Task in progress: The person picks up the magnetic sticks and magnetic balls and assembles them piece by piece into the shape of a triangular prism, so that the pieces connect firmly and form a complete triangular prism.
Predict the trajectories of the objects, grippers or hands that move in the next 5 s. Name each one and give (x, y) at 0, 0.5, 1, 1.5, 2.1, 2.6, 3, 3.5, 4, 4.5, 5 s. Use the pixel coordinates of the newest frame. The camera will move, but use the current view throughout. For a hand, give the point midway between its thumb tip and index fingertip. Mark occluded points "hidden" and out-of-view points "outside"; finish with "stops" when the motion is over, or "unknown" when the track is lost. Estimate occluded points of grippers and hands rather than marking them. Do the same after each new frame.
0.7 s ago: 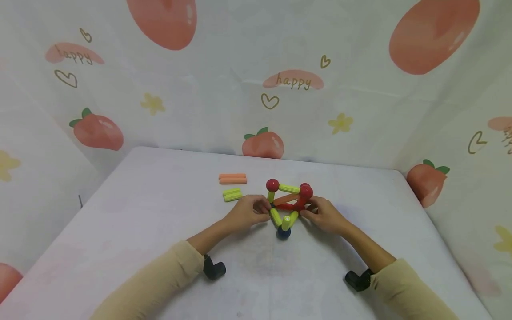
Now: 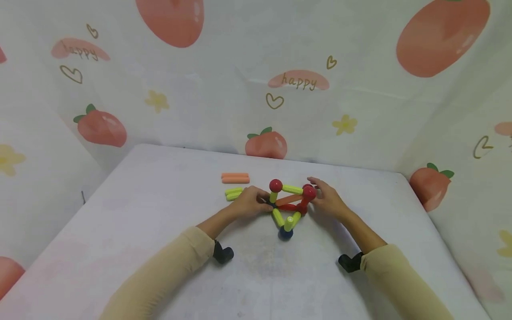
red magnetic ball: (313, 182) (316, 180) (293, 213) stops
long orange magnetic stick: (235, 180) (235, 180) (235, 180) (235, 180) (235, 180) (235, 181) (235, 181) (237, 169) (268, 202) (280, 209) (280, 210)
left hand: (271, 205) (270, 206) (270, 205) (271, 206) (271, 205) (250, 179) (233, 178) (236, 171) (267, 203) (277, 210) (273, 210)
right hand: (306, 189) (314, 179) (289, 214) (299, 223) (299, 208) stops

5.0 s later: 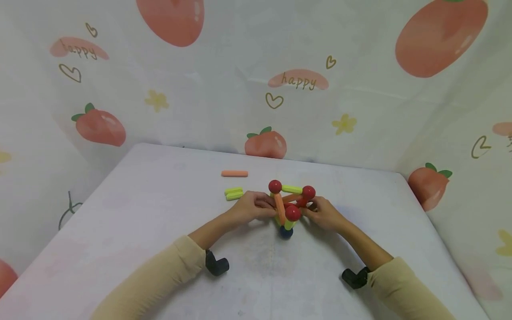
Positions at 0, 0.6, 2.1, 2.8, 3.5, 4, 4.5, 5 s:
magnetic stick-and-ball structure: (289, 205) (289, 205) (289, 205) (289, 205) (293, 205) (294, 193) stops
short yellow-green magnetic stick: (289, 225) (289, 225) (289, 225) (289, 225) (285, 222) (278, 200) stops
red magnetic ball: (293, 213) (293, 213) (293, 213) (293, 213) (289, 213) (280, 191) stops
long orange magnetic stick: (280, 209) (281, 210) (281, 210) (281, 210) (280, 206) (290, 187) stops
short yellow-green magnetic stick: (234, 196) (236, 196) (278, 203) (285, 200) (286, 197) (288, 180) stops
left hand: (273, 209) (232, 191) (266, 191) (274, 195) (277, 211) (271, 196) (247, 172) (220, 169)

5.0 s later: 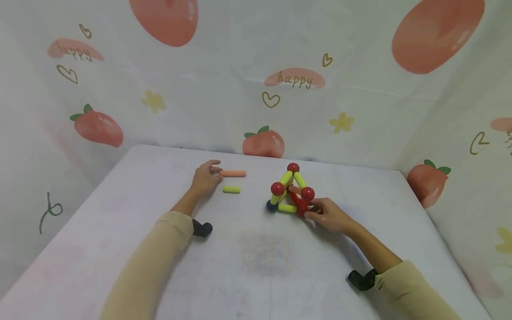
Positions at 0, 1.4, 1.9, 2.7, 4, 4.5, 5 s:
long orange magnetic stick: (233, 173) (283, 208) (285, 208) (289, 203) stops
short yellow-green magnetic stick: (231, 189) (231, 189) (231, 189) (231, 189) (232, 189) (259, 179) (293, 191)
left hand: (218, 169) (266, 199) (270, 197) (280, 193) (228, 186) (252, 175) (290, 188)

